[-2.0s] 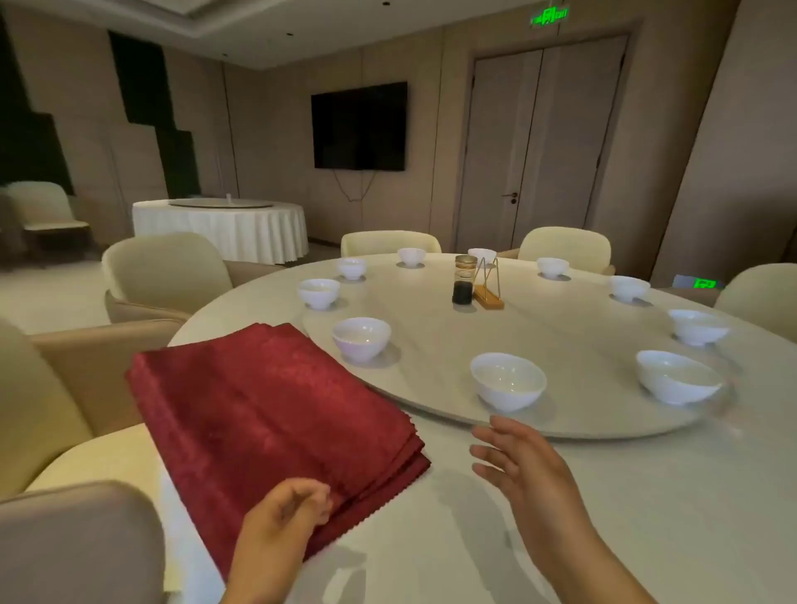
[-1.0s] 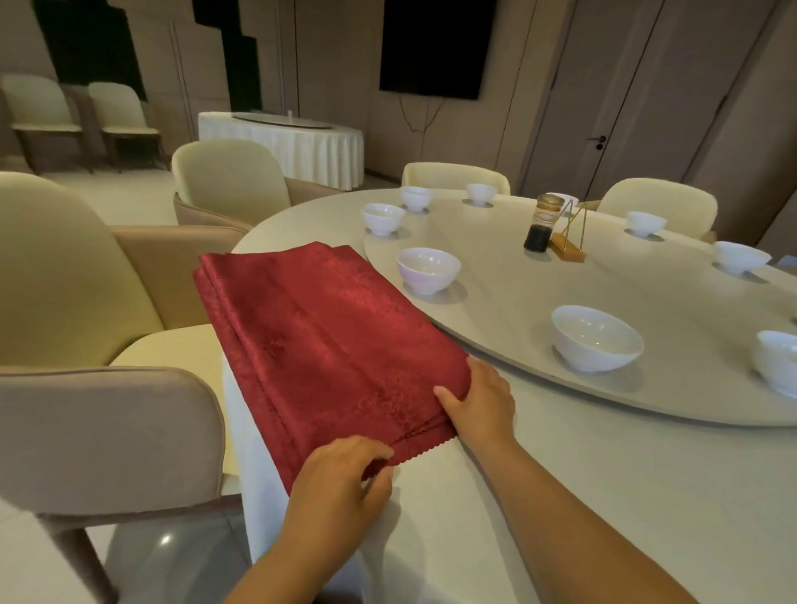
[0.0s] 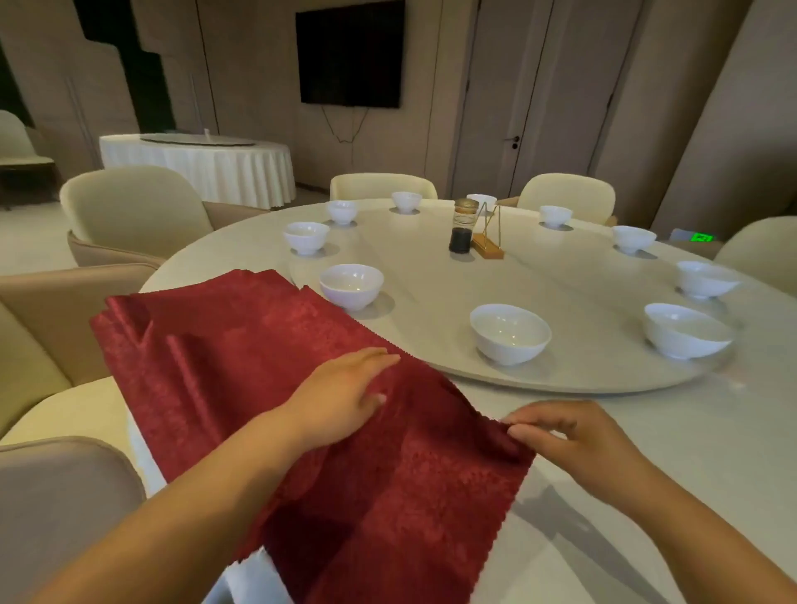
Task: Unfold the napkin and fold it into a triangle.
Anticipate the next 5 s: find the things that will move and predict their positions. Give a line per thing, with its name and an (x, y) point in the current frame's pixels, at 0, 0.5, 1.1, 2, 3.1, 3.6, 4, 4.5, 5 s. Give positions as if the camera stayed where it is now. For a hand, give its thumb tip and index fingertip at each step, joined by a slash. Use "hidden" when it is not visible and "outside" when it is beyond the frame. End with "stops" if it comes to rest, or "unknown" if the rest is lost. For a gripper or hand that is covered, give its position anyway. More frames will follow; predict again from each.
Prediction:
red cloth napkin: (361, 467) (440, 508) (449, 504) (469, 391) (398, 443) (402, 475) (400, 488) (416, 527) (418, 523)
left hand: (394, 383)/(403, 340) (423, 401)/(430, 374) (433, 399)/(429, 395) unknown
right hand: (498, 430)/(495, 443) (634, 492)/(618, 469) (628, 476)/(617, 451) unknown

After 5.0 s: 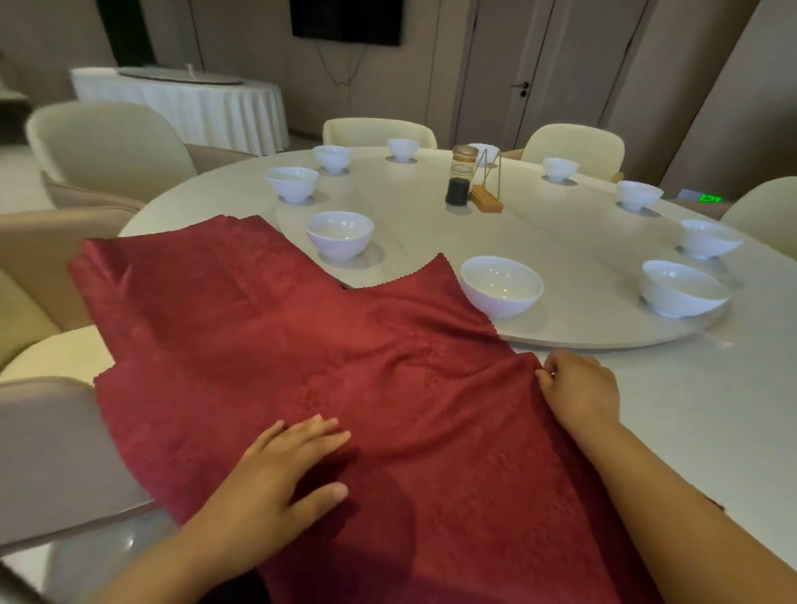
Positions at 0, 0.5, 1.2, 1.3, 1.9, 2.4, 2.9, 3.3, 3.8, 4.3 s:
red cloth napkin: (398, 467) (370, 503) (389, 441) (388, 440) (374, 428) (370, 427) (386, 406) (400, 404) (388, 394) (391, 402)
left hand: (350, 476)/(364, 415) (344, 505)/(341, 500) (364, 382)/(358, 371) (362, 386)/(355, 377) (297, 556)/(305, 490) (300, 394)/(263, 416) (321, 314)/(310, 312) (390, 376)/(385, 362) (417, 461)/(420, 407) (451, 466)/(445, 492)
right hand: (541, 362)/(546, 366) outside/(421, 571) outside/(383, 546) outside/(394, 548) (446, 442)/(468, 485) (449, 369)/(435, 390) (433, 369)/(430, 336) (461, 309)/(462, 346) (592, 390)/(591, 387) (645, 458)/(656, 453)

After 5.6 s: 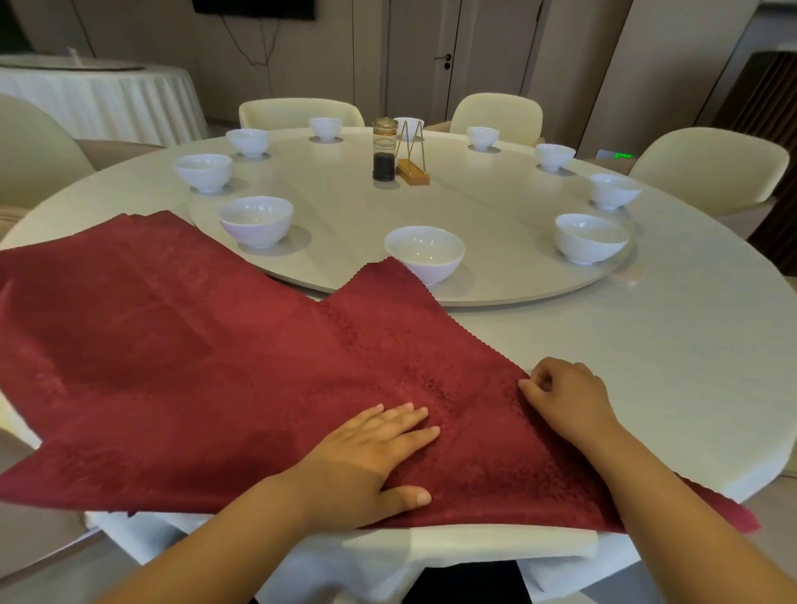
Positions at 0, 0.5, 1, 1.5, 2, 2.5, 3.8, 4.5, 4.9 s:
red cloth napkin: (367, 417) (374, 419) (372, 421) (337, 415) (342, 416) (336, 400) (336, 400) (336, 400) (318, 404)
left hand: (430, 496)/(451, 408) (354, 347)/(345, 307) (320, 305)/(314, 311) (267, 299)/(260, 311) (322, 319)/(313, 295) (392, 420)/(372, 429) (400, 442)/(395, 439) (102, 505)/(154, 427) outside
right hand: (518, 371)/(530, 387) (537, 384)/(547, 399) (529, 377)/(541, 395) (476, 338)/(485, 351) (487, 345)/(484, 338) (438, 432)/(436, 403) (435, 443)/(415, 373) (411, 432)/(412, 382) (338, 477)/(348, 430)

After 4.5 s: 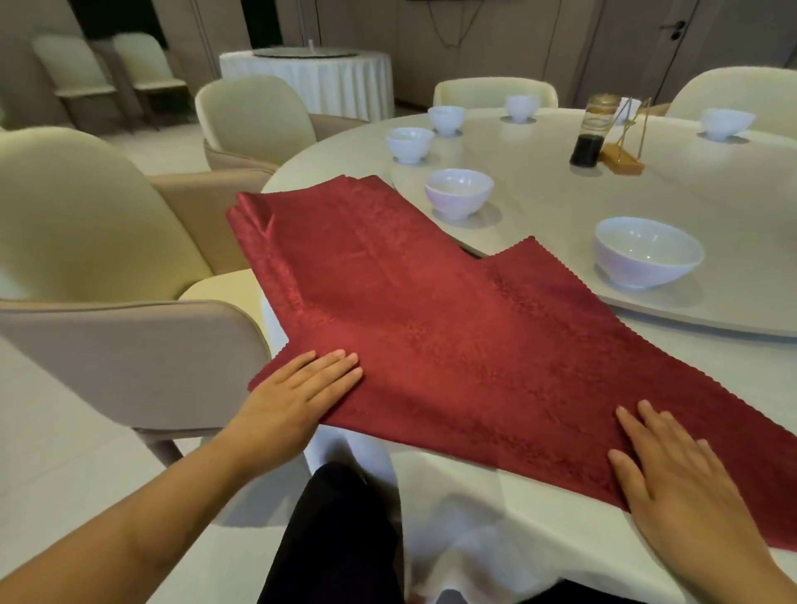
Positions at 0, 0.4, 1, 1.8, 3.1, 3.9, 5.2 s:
red cloth napkin: (511, 380) (504, 378) (496, 390) (529, 390) (539, 371) (540, 374) (572, 385)
left hand: (319, 400)/(368, 352) (252, 361)/(270, 339) (256, 337)/(273, 341) (494, 265)/(478, 217) (535, 402)/(490, 370) (510, 428)/(483, 395) (572, 489)/(533, 492)
right hand: (610, 439)/(608, 388) (535, 453)/(537, 413) (534, 458)/(518, 450) (568, 419)/(545, 416) (545, 412)/(513, 407) (543, 427)/(515, 402) outside/(769, 478)

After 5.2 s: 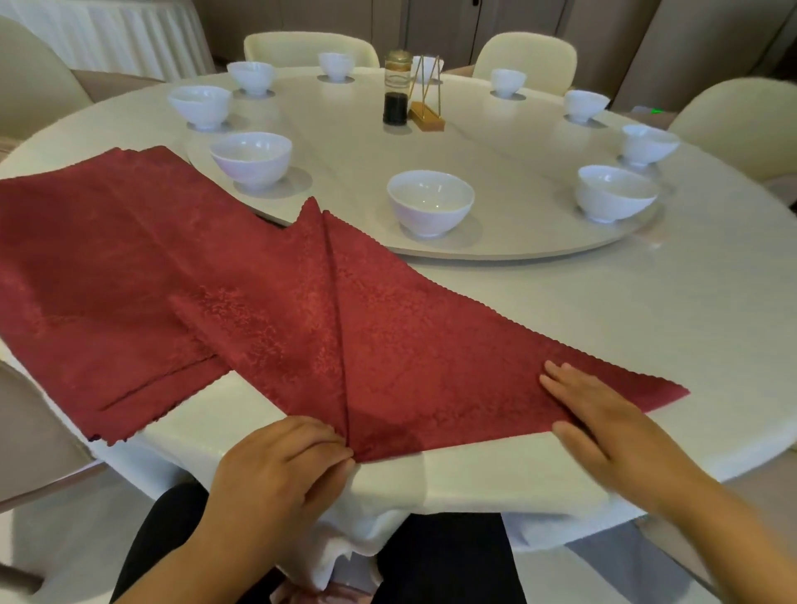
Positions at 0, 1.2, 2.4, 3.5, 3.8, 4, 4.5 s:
red cloth napkin: (361, 342) (333, 333) (317, 317) (313, 318) (315, 323) stops
left hand: (358, 445)/(346, 454) (299, 358)/(313, 356) (319, 412)/(328, 372) (405, 389)/(419, 365) (418, 410)/(392, 421) (383, 463)/(365, 428) (308, 364)/(296, 362)
right hand: (539, 413)/(530, 375) (416, 197)/(426, 219) (343, 212)/(350, 198) (402, 317)/(396, 286) stops

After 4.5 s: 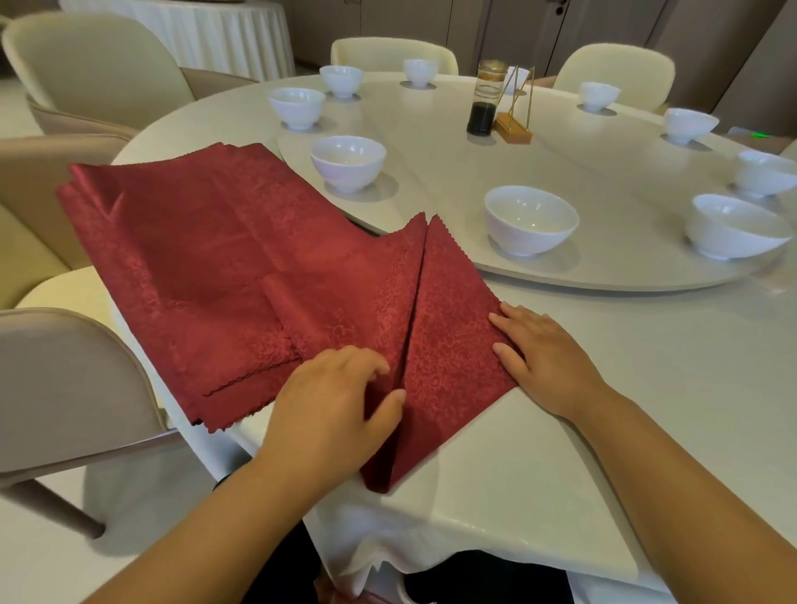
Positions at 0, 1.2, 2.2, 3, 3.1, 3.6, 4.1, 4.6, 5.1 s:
red cloth napkin: (405, 342) (409, 339) (412, 331) (410, 331) (410, 331) (412, 323) (383, 343) (378, 399) (381, 372)
left hand: (406, 382)/(388, 375) (412, 324)/(395, 325) (399, 405)/(377, 378) (390, 405)/(405, 364) (348, 433)/(391, 383) (373, 417)/(399, 399) (321, 257)/(328, 281) (354, 234)/(367, 254) (385, 257)/(386, 264)
right hand: (495, 345)/(483, 307) (502, 345)/(482, 306) (424, 384)/(416, 360) (491, 356)/(481, 320) (471, 395)/(457, 369) (447, 420)/(426, 398) (407, 252)/(443, 291) (406, 249)/(405, 266) (414, 262)/(421, 268)

